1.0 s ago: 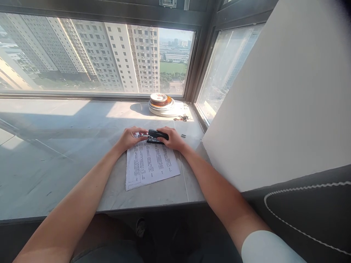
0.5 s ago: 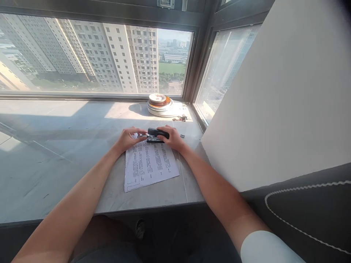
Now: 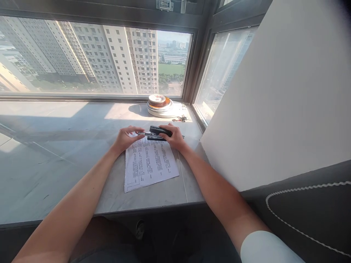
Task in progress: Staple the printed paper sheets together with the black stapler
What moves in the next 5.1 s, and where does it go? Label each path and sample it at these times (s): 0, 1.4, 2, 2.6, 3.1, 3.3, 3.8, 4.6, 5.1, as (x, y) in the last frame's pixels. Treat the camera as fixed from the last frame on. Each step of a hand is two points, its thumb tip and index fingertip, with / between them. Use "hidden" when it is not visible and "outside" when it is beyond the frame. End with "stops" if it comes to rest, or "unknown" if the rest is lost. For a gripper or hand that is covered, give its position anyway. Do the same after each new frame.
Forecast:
black stapler: (159, 133) (153, 136) (143, 154) (112, 153) (112, 153) (112, 153) (112, 153) (139, 150) (161, 130)
printed paper sheets: (151, 164) (151, 164) (151, 164) (151, 164) (148, 163) (132, 161) (140, 165) (140, 165) (159, 168)
small strip of staples: (182, 136) (182, 136) (182, 136) (182, 136) (163, 133) (155, 131) (136, 127) stops
left hand: (145, 136)/(145, 131) (149, 140)/(148, 133) (124, 120)/(132, 119) (122, 119)/(131, 123) (87, 120)/(92, 134) (74, 124)/(83, 135) (93, 122)/(93, 135) (147, 138)/(148, 138) (151, 139)/(152, 139)
right hand: (159, 134)/(158, 127) (153, 137)/(150, 132) (149, 154)/(148, 145) (179, 138)/(177, 136) (151, 136)/(150, 132) (134, 134)/(133, 130) (140, 140)/(137, 130) (142, 152)/(144, 145) (169, 127)/(162, 120)

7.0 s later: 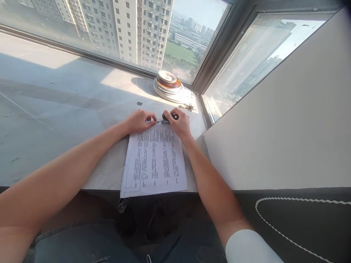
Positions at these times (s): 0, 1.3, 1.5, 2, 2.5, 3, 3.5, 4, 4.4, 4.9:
black stapler: (171, 118) (165, 121) (165, 121) (165, 121) (165, 120) (165, 121) (164, 120) (165, 120) (165, 119) (178, 117)
right hand: (165, 110)/(170, 118) (165, 114)/(167, 124) (165, 114)/(166, 124) (165, 114)/(167, 124) (164, 114)/(166, 124) (165, 114)/(166, 124) (163, 116)/(160, 117) (161, 116)/(161, 122) (165, 113)/(163, 120) (180, 109)/(176, 115)

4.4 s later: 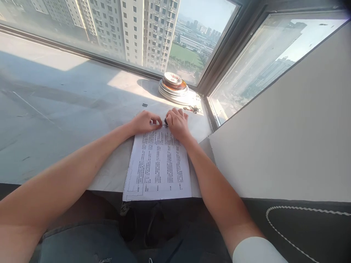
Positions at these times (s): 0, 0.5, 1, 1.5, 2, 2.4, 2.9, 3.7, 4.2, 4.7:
black stapler: (171, 121) (179, 120) (179, 121) (180, 121) (180, 121) (180, 121) (181, 119) (180, 118) (181, 119) (176, 121)
printed paper sheets: (159, 161) (156, 162) (154, 163) (154, 162) (154, 162) (154, 162) (155, 169) (162, 167) stops
left hand: (160, 127)/(162, 127) (159, 126)/(166, 125) (160, 123)/(162, 123) (153, 105)/(152, 113) (140, 93)/(149, 114) (143, 94)/(150, 115) (161, 134)/(165, 134) (159, 132)/(163, 130) (159, 132)/(165, 133) (160, 131)/(162, 134)
right hand: (169, 115)/(168, 121) (185, 110)/(181, 117) (185, 110)/(181, 117) (186, 111)/(183, 118) (186, 111)/(183, 118) (186, 111)/(183, 118) (183, 106)/(182, 115) (182, 106)/(182, 117) (184, 108)/(183, 121) (177, 108)/(180, 122)

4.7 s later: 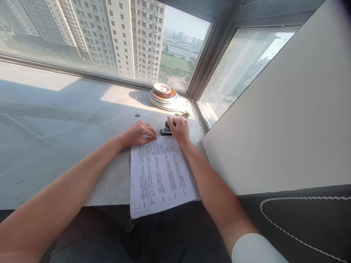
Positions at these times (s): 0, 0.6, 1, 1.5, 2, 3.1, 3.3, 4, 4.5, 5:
black stapler: (169, 129) (167, 130) (170, 126) (172, 122) (171, 122) (171, 122) (171, 121) (161, 126) (154, 136) (153, 134)
printed paper sheets: (160, 175) (152, 173) (153, 168) (144, 161) (146, 156) (146, 156) (146, 156) (151, 154) (149, 151) (149, 151)
left hand: (154, 140)/(157, 142) (154, 138)/(157, 141) (152, 136)/(155, 138) (147, 132)/(152, 133) (135, 122)/(140, 118) (127, 119)/(128, 119) (125, 117)/(124, 116) (145, 130)/(148, 123) (139, 117)/(143, 120) (132, 108)/(138, 114)
right hand: (168, 116)/(173, 129) (165, 130)/(165, 127) (169, 127)/(168, 122) (170, 123)/(171, 117) (171, 125)/(172, 119) (171, 124)/(172, 119) (171, 124)/(172, 119) (160, 127)/(160, 121) (164, 122)/(161, 129) (157, 131)/(154, 129)

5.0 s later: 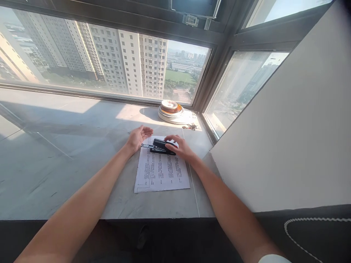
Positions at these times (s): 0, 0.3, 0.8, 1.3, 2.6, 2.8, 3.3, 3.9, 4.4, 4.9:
black stapler: (163, 147) (165, 142) (165, 136) (163, 149) (163, 150) (163, 150) (163, 150) (168, 140) stops
left hand: (144, 124)/(150, 129) (145, 123)/(152, 129) (148, 129)/(153, 131) (153, 130)/(153, 127) (139, 129)/(137, 123) (136, 135)/(137, 130) (135, 135)/(134, 130) (133, 128)/(136, 128) (157, 136)/(157, 133) (160, 143)/(160, 140)
right hand: (167, 144)/(165, 142) (167, 145)/(162, 140) (171, 140)/(162, 138) (162, 153)/(161, 145) (185, 133)/(183, 135) (189, 137)/(187, 138) (163, 149)/(160, 143) (168, 142)/(168, 136) stops

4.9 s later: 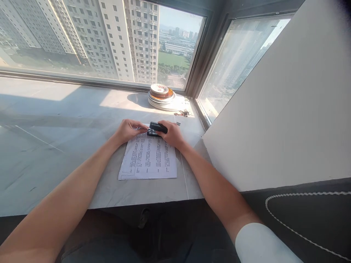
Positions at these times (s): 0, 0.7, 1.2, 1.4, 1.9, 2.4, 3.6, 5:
black stapler: (157, 129) (166, 127) (154, 132) (141, 140) (159, 149) (151, 152) (151, 152) (167, 124)
printed paper sheets: (149, 154) (149, 154) (149, 154) (149, 154) (149, 154) (172, 158) (162, 158) (151, 163)
left hand: (149, 131)/(148, 128) (147, 129)/(148, 128) (147, 133)/(146, 122) (119, 107)/(127, 108) (115, 105)/(121, 114) (117, 112)/(112, 126) (123, 112)/(120, 127) (148, 135)/(148, 132)
right hand: (157, 132)/(156, 126) (164, 129)/(163, 123) (151, 136)/(151, 127) (139, 144)/(140, 134) (163, 148)/(164, 141) (163, 134)/(166, 124) (157, 134)/(156, 124) (167, 123)/(164, 117)

